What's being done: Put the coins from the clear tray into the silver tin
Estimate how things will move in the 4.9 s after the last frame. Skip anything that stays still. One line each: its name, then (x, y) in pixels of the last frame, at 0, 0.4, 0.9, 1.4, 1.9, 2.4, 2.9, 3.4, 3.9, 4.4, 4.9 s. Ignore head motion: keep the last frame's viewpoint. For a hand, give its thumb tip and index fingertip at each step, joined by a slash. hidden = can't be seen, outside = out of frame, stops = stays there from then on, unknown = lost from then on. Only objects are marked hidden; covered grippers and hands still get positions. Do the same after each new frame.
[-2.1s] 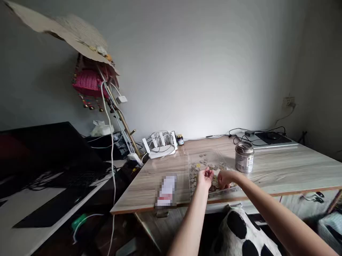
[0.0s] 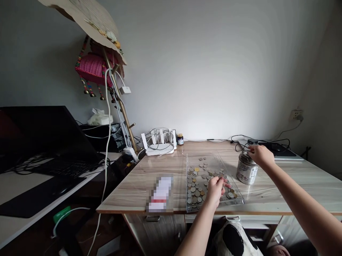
handful of coins: (221, 182) (221, 181) (221, 185) (218, 180) (217, 183) (217, 182) (215, 178) hidden hidden hidden hidden
left hand: (225, 178)/(226, 182) (223, 178)/(224, 181) (224, 182)/(218, 173) (220, 177)/(218, 172) (216, 177)/(218, 173) (214, 175)/(216, 173) (214, 174)/(216, 172) (221, 179)/(222, 176) (209, 186)/(204, 181) (209, 195)/(208, 190) (210, 195)/(211, 189)
right hand: (250, 152)/(248, 150) (222, 178)/(218, 178) (253, 155)/(251, 153) (221, 178)/(218, 180) (249, 150)/(248, 150) (246, 150)/(244, 148) (229, 165)/(226, 164) (243, 153)/(241, 151) (214, 200)/(214, 186) (218, 201)/(214, 197) (214, 203)/(212, 203)

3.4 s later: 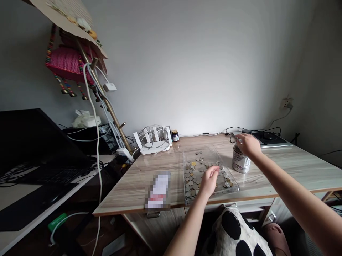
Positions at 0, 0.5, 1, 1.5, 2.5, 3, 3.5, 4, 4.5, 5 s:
handful of coins: hidden hidden hidden hidden (201, 179) (197, 179) (193, 178) (185, 174) (195, 178) (205, 178)
left hand: (215, 170)/(217, 167) (205, 177)/(200, 173) (206, 186)/(205, 182) (207, 186)/(207, 181) (205, 179)/(205, 173) (197, 171)/(197, 173) (191, 172)/(194, 169) (184, 168)/(186, 164) (194, 171)/(196, 168) (207, 172)/(207, 169)
right hand: (236, 143)/(234, 141) (211, 190)/(210, 177) (214, 190)/(211, 187) (210, 193)/(208, 193) (210, 175)/(211, 174) (211, 184)/(209, 184) (208, 193)/(209, 191) (199, 196)/(198, 193) (199, 169)/(200, 170) (209, 170)/(212, 171)

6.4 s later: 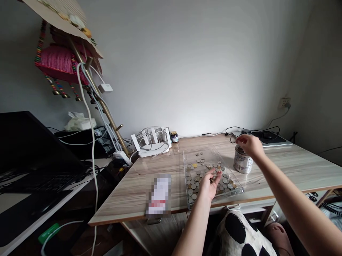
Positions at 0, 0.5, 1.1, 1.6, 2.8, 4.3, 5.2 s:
left hand: (214, 176)/(215, 169) (216, 172)/(213, 165) (213, 170)/(215, 168) (210, 169)/(213, 167) stops
right hand: (236, 145)/(236, 144) (235, 147)/(234, 145) (236, 145)/(236, 145) (233, 145)/(231, 145) (244, 143)/(244, 143) (222, 160)/(223, 163) (246, 143)/(248, 143)

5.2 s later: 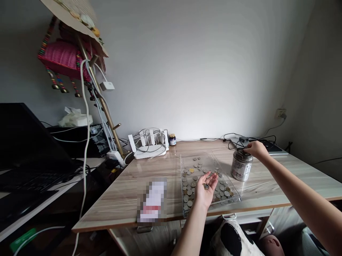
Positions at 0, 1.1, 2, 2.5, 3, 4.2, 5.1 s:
right hand: (245, 150)/(247, 150) (241, 153)/(247, 152) (223, 164)/(222, 165) (227, 161)/(224, 161) (238, 148)/(238, 147) (245, 151)/(246, 150) (247, 149)/(248, 152)

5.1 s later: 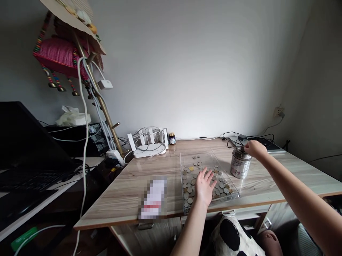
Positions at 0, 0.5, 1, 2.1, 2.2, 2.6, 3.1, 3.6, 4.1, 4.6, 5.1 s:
handful of coins: hidden hidden hidden hidden hidden hidden (198, 178) (212, 180) (215, 177) (216, 176) (215, 181)
left hand: (201, 171)/(207, 167) (203, 166)/(203, 163) (200, 173)/(199, 170) (195, 208)/(198, 205) (194, 208)/(198, 206) (197, 210)/(199, 203) (196, 174)/(197, 173) (211, 176)/(212, 174) (218, 174)/(219, 177) (218, 176)/(218, 176) (217, 177)/(215, 174)
right hand: (245, 148)/(246, 151) (211, 164)/(210, 164) (203, 183)/(199, 181) (208, 201)/(203, 201) (207, 203)/(201, 202) (202, 205)/(200, 204) (203, 175)/(203, 177) (214, 167)/(214, 171) (242, 148)/(244, 149) (215, 173)/(216, 176) (244, 147)/(244, 149)

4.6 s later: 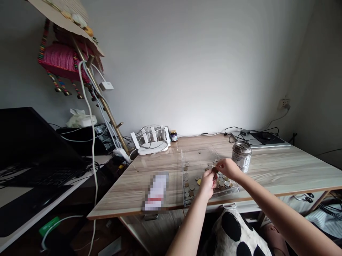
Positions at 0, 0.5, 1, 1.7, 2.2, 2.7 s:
right hand: (214, 168)/(215, 171) (243, 142)/(243, 144) (214, 171)/(213, 171) (244, 144)/(243, 144) (215, 172)/(214, 173) (243, 144)/(243, 143)

